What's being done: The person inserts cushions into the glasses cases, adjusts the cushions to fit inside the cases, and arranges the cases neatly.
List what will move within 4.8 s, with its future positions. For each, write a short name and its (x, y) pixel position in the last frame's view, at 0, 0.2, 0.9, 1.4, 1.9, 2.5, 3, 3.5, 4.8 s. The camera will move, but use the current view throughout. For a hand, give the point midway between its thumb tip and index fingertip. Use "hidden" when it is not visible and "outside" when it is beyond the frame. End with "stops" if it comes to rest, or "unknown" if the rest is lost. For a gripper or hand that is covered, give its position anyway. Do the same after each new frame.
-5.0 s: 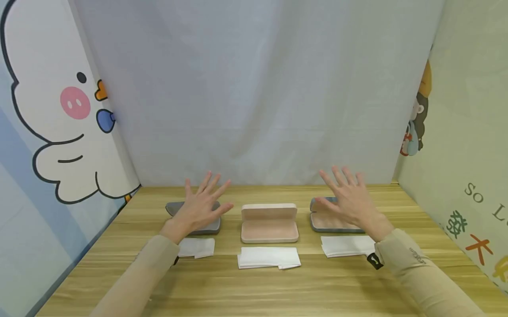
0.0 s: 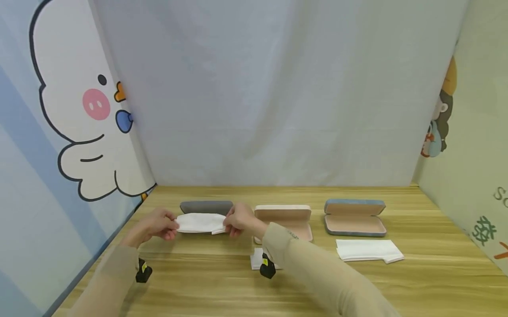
right hand: (223, 221) (224, 219) (228, 219) (230, 217) (230, 220) (233, 214) (227, 215) stops

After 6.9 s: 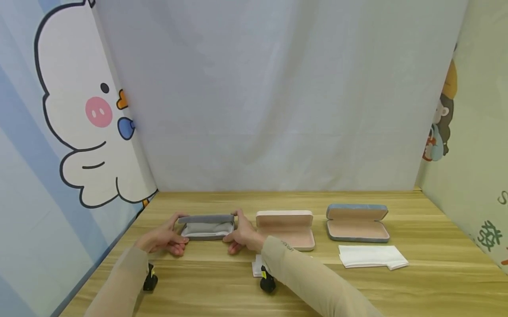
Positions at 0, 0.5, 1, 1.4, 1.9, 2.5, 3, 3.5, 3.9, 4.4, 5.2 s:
folded white tissue cushion: (257, 267) (257, 267) (257, 267) (257, 267) (257, 267) (257, 267) (257, 267) (257, 267) (287, 267) (286, 265) (286, 260)
left hand: (190, 224) (190, 224) (190, 223) (186, 220) (208, 217) (234, 230) (249, 248) (255, 255) (256, 256) (258, 260) (257, 256)
right hand: (226, 224) (225, 224) (226, 224) (223, 221) (228, 215) (259, 221) (288, 235) (304, 255) stops

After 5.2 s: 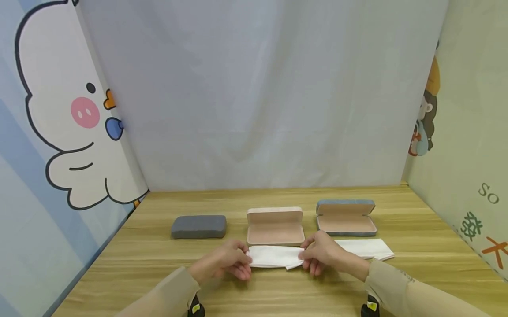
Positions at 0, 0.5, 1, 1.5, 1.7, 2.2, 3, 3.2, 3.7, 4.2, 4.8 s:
folded white tissue cushion: (275, 256) (271, 244) (272, 233) stops
left hand: (249, 253) (247, 241) (248, 229) (249, 229) (250, 231) (250, 233) (248, 234) (248, 235) (244, 227) (248, 226) (250, 225)
right hand: (293, 248) (292, 236) (291, 227) (290, 227) (292, 227) (291, 228) (294, 230) (296, 230) (295, 221) stops

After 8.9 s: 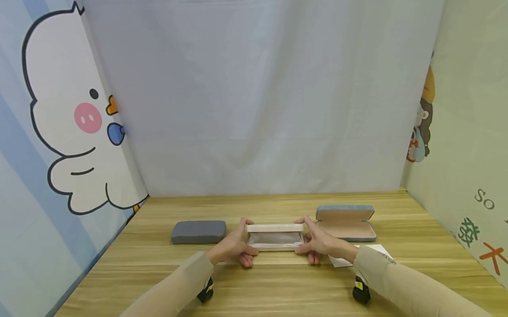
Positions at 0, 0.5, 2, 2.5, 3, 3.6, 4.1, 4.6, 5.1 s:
folded white tissue cushion: (341, 262) (341, 262) (341, 262) (359, 254) (360, 254) (356, 247) (349, 229) stops
left hand: (254, 233) (253, 234) (324, 248) (332, 257) (331, 257) (327, 247) (322, 229) (316, 225) (316, 231)
right hand: (289, 231) (290, 234) (364, 233) (370, 242) (368, 245) (368, 242) (361, 226) (356, 223) (355, 223)

